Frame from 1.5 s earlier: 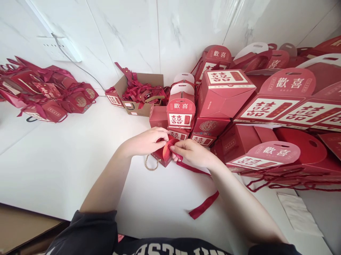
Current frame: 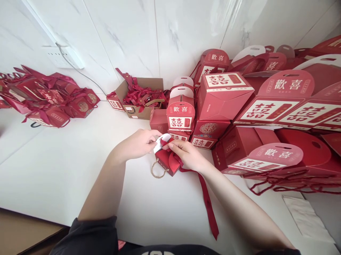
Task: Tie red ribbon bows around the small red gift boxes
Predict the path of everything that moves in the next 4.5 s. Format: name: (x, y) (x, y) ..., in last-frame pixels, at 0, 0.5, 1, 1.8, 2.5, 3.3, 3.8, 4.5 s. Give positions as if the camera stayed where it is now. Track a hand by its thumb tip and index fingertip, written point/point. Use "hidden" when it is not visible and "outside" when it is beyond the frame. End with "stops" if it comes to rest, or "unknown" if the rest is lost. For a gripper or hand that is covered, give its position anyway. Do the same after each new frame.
red satin ribbon: (202, 184) (202, 183) (202, 183) (200, 181) (182, 165) (166, 150) (163, 149) (161, 147)
left hand: (159, 144)/(165, 139) (157, 145)/(164, 136) (158, 147)/(166, 140) (163, 142)/(161, 149) unknown
right hand: (169, 144)/(163, 149) (171, 142)/(166, 147) (169, 145)/(164, 150) (167, 146)/(164, 154) (174, 145)/(173, 151) (182, 158)/(185, 161) (182, 151)/(182, 150) (186, 159)/(196, 168)

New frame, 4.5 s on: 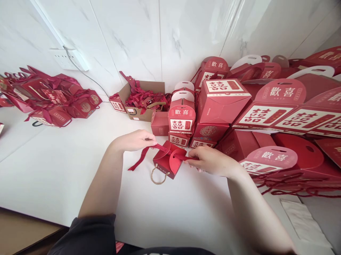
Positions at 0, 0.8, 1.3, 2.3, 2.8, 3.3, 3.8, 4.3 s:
small red gift box with rope handle: (169, 159) (176, 158) (175, 160) (174, 157) (174, 154) stops
red satin ribbon: (162, 148) (166, 150) (182, 147) (184, 120) (182, 123) (182, 128) (182, 132) (181, 133)
left hand: (159, 144)/(153, 150) (156, 151)/(152, 157) (158, 157)/(163, 145) (184, 117)/(179, 108) (185, 111)/(178, 117) (188, 111)/(190, 111) (189, 115)/(191, 119) (192, 119)/(190, 118)
right hand: (186, 160)/(196, 169) (192, 137)/(198, 141) (195, 135)/(201, 122) (193, 117)/(202, 109) (190, 117)/(197, 110) (191, 116)/(192, 115) (195, 114)/(198, 116) (194, 114)/(196, 115)

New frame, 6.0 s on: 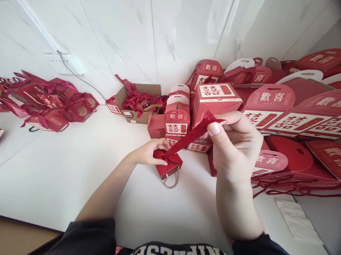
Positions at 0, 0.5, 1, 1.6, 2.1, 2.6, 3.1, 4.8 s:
small red gift box with rope handle: (168, 164) (173, 166) (175, 167) (175, 168) (177, 169) (177, 172) (177, 174) (177, 176)
red satin ribbon: (188, 139) (154, 141) (166, 154) (180, 142) (167, 145) (170, 149) (167, 148) (184, 154)
left hand: (168, 166)/(174, 149) (174, 172)/(178, 156) (174, 173)/(171, 163) (174, 171)/(177, 164) (176, 168)/(179, 164) (177, 172)/(180, 170) (179, 174)/(181, 170) (179, 174)/(179, 173)
right hand: (209, 125)/(212, 130) (156, 126)/(163, 133) (175, 138)/(180, 141) (192, 122)/(198, 130) (167, 123)/(176, 133) (175, 124)/(183, 135) (166, 125)/(165, 121) (206, 156)/(203, 162)

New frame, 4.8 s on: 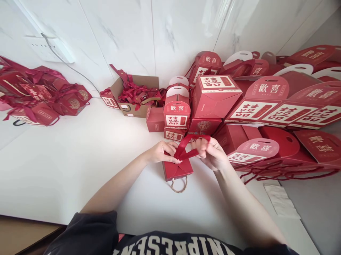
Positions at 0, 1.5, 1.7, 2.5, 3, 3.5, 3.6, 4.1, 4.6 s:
small red gift box with rope handle: (177, 166) (185, 162) (183, 163) (175, 171) (172, 170) stops
red satin ribbon: (184, 145) (128, 196) (152, 182) (161, 181) (162, 176) (165, 174) (164, 173) (162, 176) (172, 173)
right hand: (206, 145)/(203, 150) (139, 203)/(126, 191) (177, 148)/(173, 150) (178, 158)/(177, 151) (175, 176)/(174, 173) (175, 177)/(176, 171) (177, 175)/(177, 167) (186, 172)/(178, 167) (182, 174)/(177, 169)

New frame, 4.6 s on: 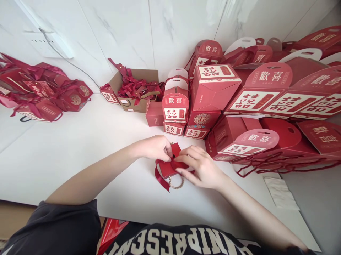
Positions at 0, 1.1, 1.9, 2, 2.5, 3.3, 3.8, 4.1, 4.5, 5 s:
left hand: (169, 161)/(172, 161) (168, 155)/(170, 157) stops
right hand: (179, 166)/(175, 160) (177, 153)/(173, 153) (176, 152)/(172, 153) (177, 153)/(173, 153) (179, 154)/(174, 152) (180, 152)/(178, 151) (177, 152)/(176, 150) (177, 150)/(175, 150) (178, 149)/(176, 149) (179, 151)/(175, 149)

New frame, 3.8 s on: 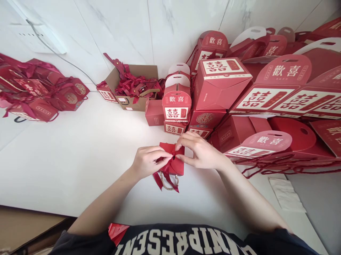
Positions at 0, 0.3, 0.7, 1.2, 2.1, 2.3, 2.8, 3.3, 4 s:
red satin ribbon: (168, 169) (168, 169) (169, 170) (170, 167) (178, 149) (179, 147) (172, 156) (173, 159) (170, 159)
left hand: (169, 157)/(171, 158) (169, 157)/(171, 158) (170, 157)/(171, 158) (171, 158)/(171, 159) (171, 159)/(171, 161) (170, 159)/(171, 160) (164, 161)/(170, 163) (167, 167)/(171, 166) (164, 161)/(168, 156)
right hand: (179, 154)/(178, 152) (179, 152)/(177, 153) (180, 152)/(178, 151) (182, 154)/(177, 152) (194, 133)/(188, 131) (203, 131)/(192, 127) (174, 148)/(170, 154) (178, 168)/(183, 161) (177, 154)/(176, 150)

